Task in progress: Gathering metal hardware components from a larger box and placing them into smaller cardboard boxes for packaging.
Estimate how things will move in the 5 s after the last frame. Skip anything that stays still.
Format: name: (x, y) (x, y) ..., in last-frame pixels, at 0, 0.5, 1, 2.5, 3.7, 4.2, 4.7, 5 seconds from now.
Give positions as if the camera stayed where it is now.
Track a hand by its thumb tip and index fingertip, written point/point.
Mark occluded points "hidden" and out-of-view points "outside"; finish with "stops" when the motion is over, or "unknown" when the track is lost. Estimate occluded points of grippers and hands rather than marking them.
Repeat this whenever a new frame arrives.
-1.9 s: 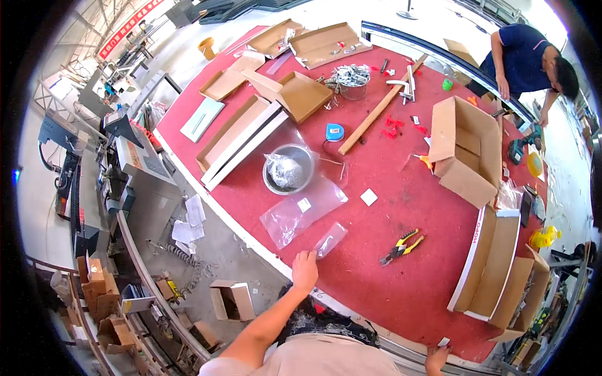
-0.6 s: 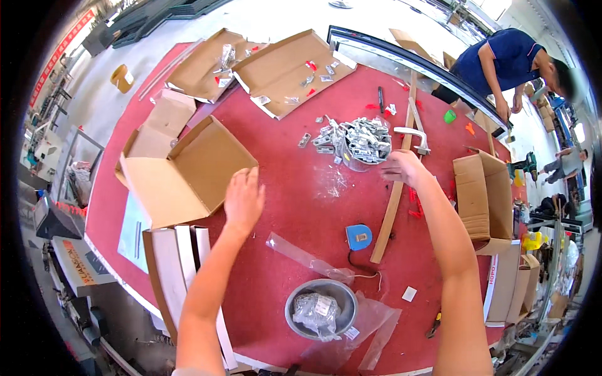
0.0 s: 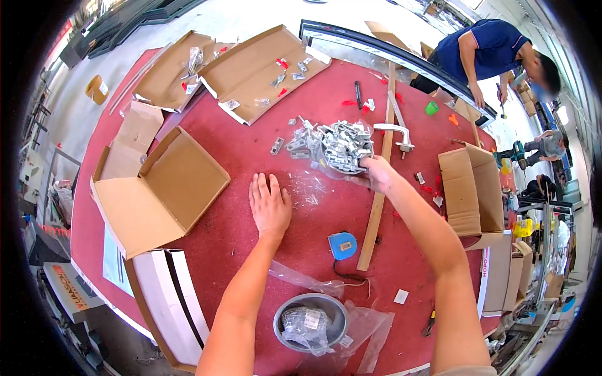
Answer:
steel pot: (343, 152) (438, 252) (516, 298) (546, 274) (472, 302) (239, 256) (225, 210) (225, 210)
left hand: (283, 191)/(271, 176) (260, 180)/(253, 168) (480, 284)/(475, 282) (542, 276)/(547, 255) (456, 305)/(467, 290) (218, 260)/(247, 242) (279, 254)/(310, 250) (303, 186)/(299, 177)
right hand: (357, 163)/(351, 158) (433, 262)/(423, 254) (510, 305)/(506, 301) (514, 295)/(514, 291) (512, 293)/(514, 285) (433, 294)/(430, 284) (326, 174)/(326, 143) (296, 150)/(300, 124)

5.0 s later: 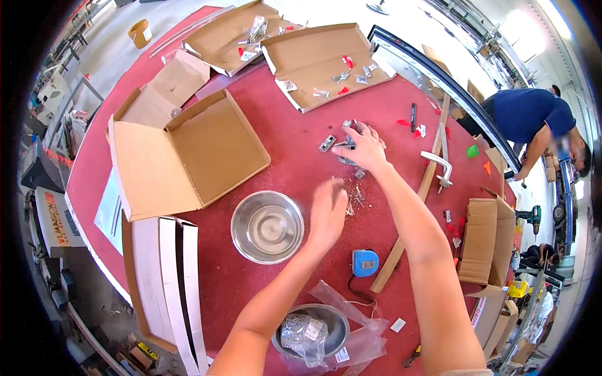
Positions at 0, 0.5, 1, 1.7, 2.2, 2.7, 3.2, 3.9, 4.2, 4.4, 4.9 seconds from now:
bunch of metal hardware pieces: (350, 147) (356, 173) (384, 165) (425, 251) (428, 313) (449, 363) (486, 360) hidden hidden hidden hidden
few small metal brackets: (326, 144) (326, 144) (326, 144) (352, 180) (368, 205) (337, 211) (453, 301) hidden hidden hidden hidden
left hand: (341, 194)/(337, 183) (346, 141)/(346, 125) (338, 134)/(341, 128) (345, 162)/(345, 158) (365, 207)/(361, 199) (342, 193)/(340, 197) (463, 284)/(458, 283) (480, 321)/(479, 312) (369, 326)/(366, 318) (316, 315)/(315, 308) (309, 248)/(308, 234)
right hand: (337, 153)/(347, 128) (344, 191)/(348, 171) (379, 147)/(377, 148) (434, 230)/(429, 231) (437, 292)/(433, 293) (462, 346)/(461, 347) (497, 350)/(494, 347) (497, 342)/(496, 340) (492, 312)/(493, 307) (438, 291)/(436, 286) (358, 220)/(355, 210)

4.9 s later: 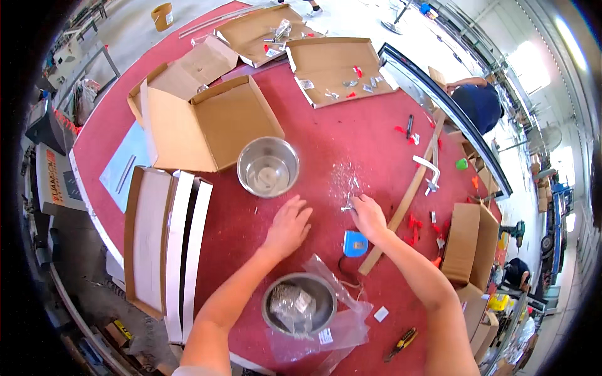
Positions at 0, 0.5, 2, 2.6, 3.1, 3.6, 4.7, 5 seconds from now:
shallow cardboard box with white edges: (340, 70) (337, 76) (362, 168) stops
few small metal fittings: (363, 86) (363, 86) (363, 86) (389, 164) (408, 171) (356, 165) (399, 298) hidden
right hand: (354, 207)/(352, 198) (336, 124)/(336, 124) (371, 212)/(370, 201) (391, 170)/(394, 163) (417, 161)/(409, 164) (352, 169)/(361, 167) (393, 294)/(400, 294) (489, 341)/(491, 339)

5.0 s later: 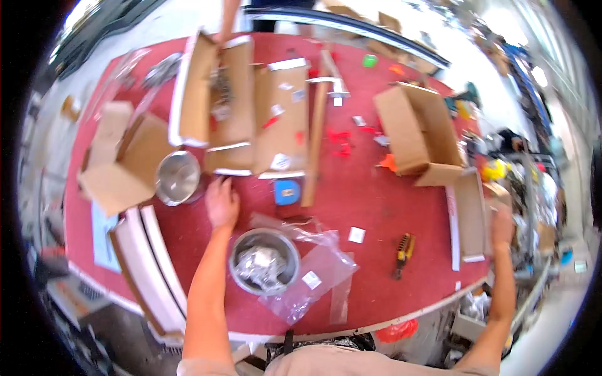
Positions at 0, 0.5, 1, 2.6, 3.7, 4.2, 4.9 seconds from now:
shallow cardboard box with white edges: (214, 91) (214, 91) (199, 100) (410, 262) (401, 258) stops
plastic packet of metal hardware: (220, 85) (220, 85) (220, 85) (220, 85) (358, 238) (330, 241) (344, 245)
small handful of bagged metal parts: hidden hidden hidden hidden hidden (345, 250) (375, 266)
left hand: (232, 193)/(227, 181) (280, 163)/(280, 155) (254, 154)/(253, 148) (410, 250)/(409, 246) (357, 245)/(358, 235) (348, 254)/(345, 243) (374, 258)/(377, 255)
right hand: (497, 212)/(498, 209) (458, 219)/(459, 215) (354, 248)/(358, 246) (428, 296)/(426, 290) (374, 247)/(378, 240) (359, 248)/(364, 236) (390, 255)/(391, 249)

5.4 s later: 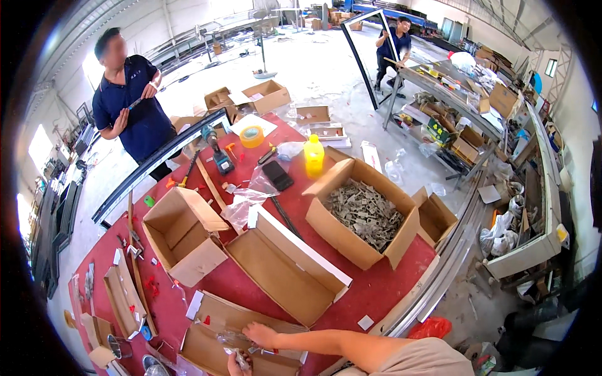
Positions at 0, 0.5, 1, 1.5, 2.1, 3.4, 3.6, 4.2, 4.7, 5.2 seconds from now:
long cardboard box with white printed edges: (287, 266) (287, 266) (287, 266) (287, 266) (287, 266) (287, 266) (287, 266) (291, 263) (288, 299) (282, 315)
plastic packet of metal hardware: (235, 337) (248, 318) (362, 201) hidden hidden hidden hidden hidden hidden hidden
small handful of bagged metal parts: (240, 358) (242, 363) (241, 352) (263, 338) (231, 332) (399, 188) hidden hidden hidden hidden
left hand: (232, 351)/(238, 351) (237, 355)/(243, 354) (247, 351)/(245, 349) (278, 338)/(266, 338) (236, 335)/(225, 333) (294, 335)/(283, 327) (252, 358)/(235, 354) (240, 373)/(235, 374) (215, 274)/(202, 262) (201, 260)/(214, 262)
right hand: (252, 340)/(248, 333) (250, 326)/(252, 320) (370, 205)/(375, 190) (294, 311)/(288, 303) (295, 330)/(290, 326) (386, 191)/(397, 179) (367, 207)/(372, 183) (328, 260)/(325, 245) (346, 290)/(340, 275) (333, 308)/(332, 297)

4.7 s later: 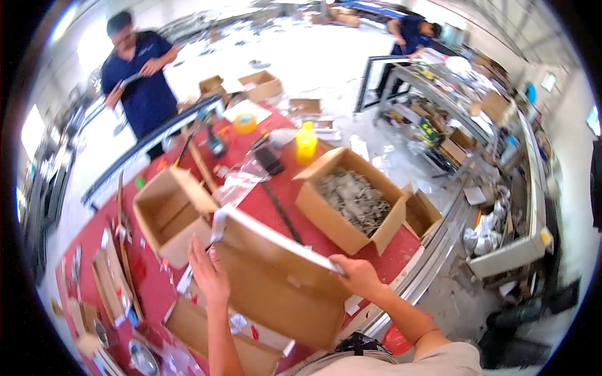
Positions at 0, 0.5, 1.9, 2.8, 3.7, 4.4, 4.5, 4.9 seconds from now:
long cardboard box with white printed edges: (280, 280) (274, 297) (252, 309) (250, 311) (250, 309) (257, 267) (258, 242) (250, 231)
left hand: (210, 252)/(197, 239) (195, 237)/(207, 240) (161, 252)/(173, 261) (164, 273)/(174, 278) (149, 263)/(170, 269) (175, 272)/(142, 261) (187, 278)/(150, 274) (214, 290)/(211, 279)
right hand: (338, 274)/(333, 259) (325, 291)/(324, 281) (308, 291)/(312, 283) (321, 284)/(313, 281) (314, 274)/(312, 268) (331, 246)/(335, 251) (340, 235)/(340, 241) (341, 240)/(335, 248)

